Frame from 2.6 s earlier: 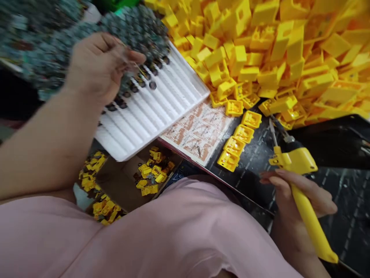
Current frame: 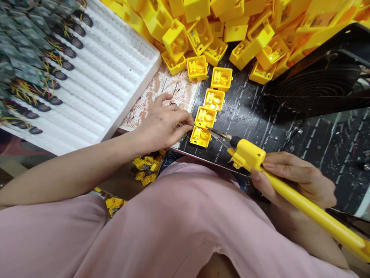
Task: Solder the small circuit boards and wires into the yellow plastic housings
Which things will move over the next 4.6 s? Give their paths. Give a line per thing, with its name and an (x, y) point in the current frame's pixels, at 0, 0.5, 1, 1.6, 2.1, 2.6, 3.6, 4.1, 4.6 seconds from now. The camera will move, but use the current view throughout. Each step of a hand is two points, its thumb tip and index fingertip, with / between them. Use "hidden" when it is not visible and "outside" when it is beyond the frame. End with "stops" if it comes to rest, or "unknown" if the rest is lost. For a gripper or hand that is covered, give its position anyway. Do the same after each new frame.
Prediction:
yellow soldering gun: (259, 167) (246, 166) (248, 166) (260, 162) (258, 154) (255, 147) (268, 150) (266, 147) (250, 157)
small wired circuit board: hidden hidden hidden hidden hidden (22, 76) (187, 113) (187, 109) hidden
left hand: (190, 123)/(190, 127) (192, 125)/(189, 130) (193, 126)/(189, 131) (194, 127)/(190, 130) (157, 106)/(166, 109) (21, 69)/(57, 87) (192, 106)/(193, 108) (194, 107)/(192, 111) (192, 117)/(189, 120)
right hand: (246, 165)/(255, 165) (233, 164)/(246, 175) (235, 168)/(245, 177) (250, 165)/(259, 174) unknown

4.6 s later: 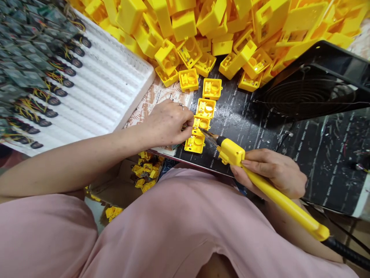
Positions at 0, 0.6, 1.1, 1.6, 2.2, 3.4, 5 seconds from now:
yellow soldering gun: (242, 163) (252, 160) (252, 155) (250, 152) (210, 125) hidden (252, 164)
left hand: (186, 125)/(185, 128) (185, 127)/(185, 129) (188, 124)/(185, 128) (186, 124)/(183, 126) (191, 134)/(189, 137) (184, 129)/(183, 130) (186, 130)/(186, 130)
right hand: (229, 162)/(242, 170) (235, 160)/(243, 169) (237, 156)/(258, 140) (235, 170)/(250, 130) (203, 134)/(190, 128) unknown

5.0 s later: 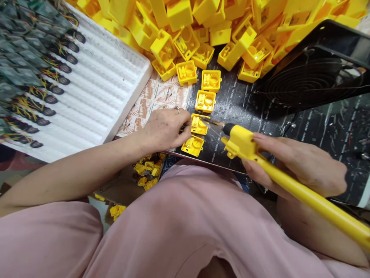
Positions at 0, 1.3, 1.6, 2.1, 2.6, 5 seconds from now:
yellow soldering gun: (253, 154) (247, 150) (247, 150) (252, 147) (257, 146) (265, 149)
left hand: (185, 125)/(185, 126) (188, 116)/(186, 119) (188, 117)/(186, 119) (188, 117)/(186, 118) (172, 115)/(181, 115) (197, 122)/(185, 130)
right hand: (237, 156)/(238, 136) (239, 157)/(240, 158) (235, 155)/(237, 157) (243, 155)/(246, 156) (243, 151)/(271, 126) (252, 154)/(282, 135)

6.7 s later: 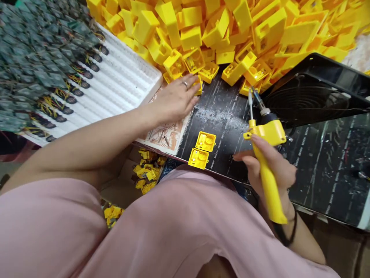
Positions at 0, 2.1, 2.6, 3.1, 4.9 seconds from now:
yellow soldering gun: (266, 147) (252, 161) (256, 172) (260, 186) hidden
yellow plastic housing: (195, 85) (208, 119) stops
small wired circuit board: hidden (166, 139) (175, 140) (179, 147) hidden
left hand: (197, 106)/(203, 92) (164, 141)/(166, 136) (176, 141)/(182, 142) (186, 144)/(189, 146) (187, 143)/(188, 147)
right hand: (241, 155)/(245, 137) (225, 164)/(229, 169) unknown

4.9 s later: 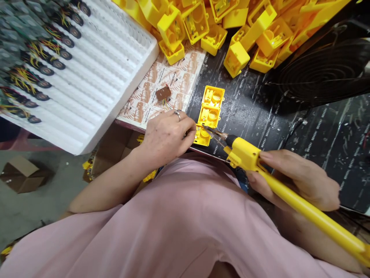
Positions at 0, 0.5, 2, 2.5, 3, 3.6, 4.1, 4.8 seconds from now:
yellow soldering gun: hidden (253, 169) (256, 174) (243, 176) (259, 175) (262, 160) (259, 156) (263, 146)
small wired circuit board: (163, 93) (163, 93) (163, 93) (163, 93) (163, 93) (163, 93) (169, 101) (177, 112)
left hand: (189, 126)/(189, 130) (189, 125)/(189, 129) (187, 133)/(188, 139) (187, 133)/(187, 138) (186, 132)/(186, 137) (190, 131)/(187, 136) unknown

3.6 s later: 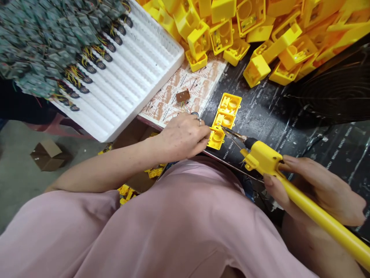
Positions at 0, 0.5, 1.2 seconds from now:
yellow soldering gun: (274, 170) (271, 165) (276, 156)
small wired circuit board: (183, 97) (187, 104) (192, 114)
right hand: (261, 169)/(278, 154) (261, 162)/(275, 149) (264, 155)/(280, 139)

